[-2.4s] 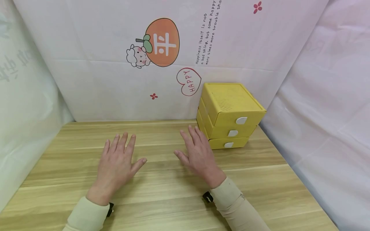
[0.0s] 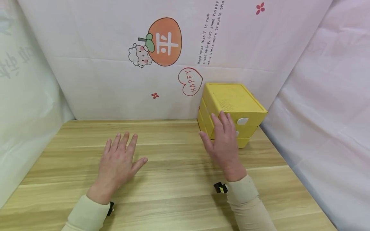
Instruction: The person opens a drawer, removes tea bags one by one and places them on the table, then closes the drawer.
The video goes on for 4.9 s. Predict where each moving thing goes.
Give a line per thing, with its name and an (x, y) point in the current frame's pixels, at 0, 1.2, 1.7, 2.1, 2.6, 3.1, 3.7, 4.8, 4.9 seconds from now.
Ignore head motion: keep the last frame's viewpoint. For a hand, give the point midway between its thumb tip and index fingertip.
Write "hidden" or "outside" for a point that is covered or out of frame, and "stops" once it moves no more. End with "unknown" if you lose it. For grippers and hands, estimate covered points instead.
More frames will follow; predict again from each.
right hand: (211, 124) (246, 106) (255, 100) (260, 97) (262, 97) (263, 98) (266, 102) (261, 111) (261, 111)

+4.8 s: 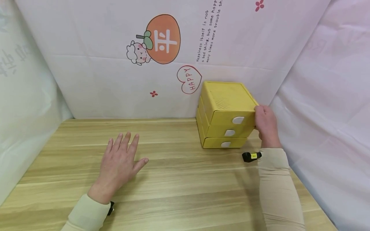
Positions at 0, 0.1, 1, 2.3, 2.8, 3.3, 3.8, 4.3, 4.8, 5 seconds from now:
yellow three-drawer cabinet: (227, 114) (226, 114) (221, 115) (212, 115) (209, 116) (206, 116) (204, 116) (201, 117) (199, 117) (198, 117)
right hand: (260, 109) (260, 109) (253, 108) (243, 109) (240, 107) (237, 107) (234, 106) (231, 106) (228, 106) (227, 106)

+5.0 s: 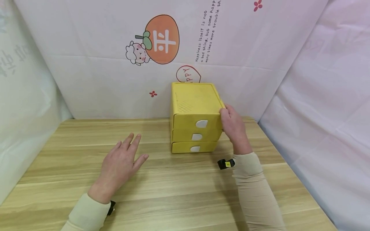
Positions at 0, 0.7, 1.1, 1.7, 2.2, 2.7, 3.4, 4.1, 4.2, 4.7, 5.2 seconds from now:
yellow three-drawer cabinet: (197, 117) (193, 118) (191, 118) (189, 118) (187, 118) (185, 118) (183, 119) (178, 119) (178, 119) (174, 119) (171, 119)
left hand: (147, 146) (149, 139) (151, 129) (157, 112) (166, 104) (170, 108) (168, 108) (163, 109) (162, 109) (158, 108) (155, 108)
right hand: (226, 106) (222, 106) (221, 106) (219, 106) (217, 106) (215, 106) (212, 106) (208, 106) (207, 106) (204, 106) (200, 107)

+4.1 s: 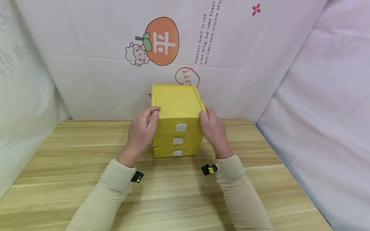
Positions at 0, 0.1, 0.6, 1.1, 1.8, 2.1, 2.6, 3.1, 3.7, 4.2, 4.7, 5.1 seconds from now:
yellow three-drawer cabinet: (177, 120) (176, 120) (173, 120) (170, 120) (166, 119) (165, 119) stops
left hand: (162, 110) (161, 110) (157, 109) (154, 109) (150, 109) (148, 108) (147, 108) (146, 107) (145, 104) stops
right hand: (206, 108) (206, 108) (202, 108) (199, 108) (195, 108) (195, 107) (193, 106) (193, 106) (193, 106) (193, 106) (193, 104) (188, 103)

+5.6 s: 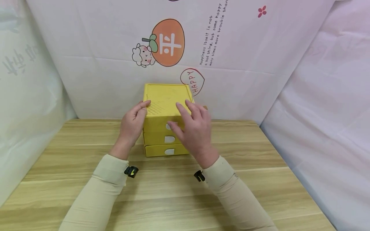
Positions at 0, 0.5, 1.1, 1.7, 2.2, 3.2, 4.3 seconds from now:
right hand: (176, 113) (167, 122) (166, 125) (169, 125) (171, 124) stops

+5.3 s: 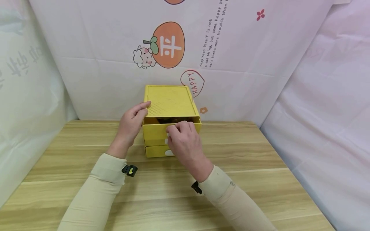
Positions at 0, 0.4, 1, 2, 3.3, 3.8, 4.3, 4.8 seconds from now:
yellow drawer with white handle: (171, 131) (171, 133) (171, 135) (173, 141) (173, 147) stops
right hand: (174, 131) (175, 134) (176, 139) (177, 151) (177, 162) (176, 165) stops

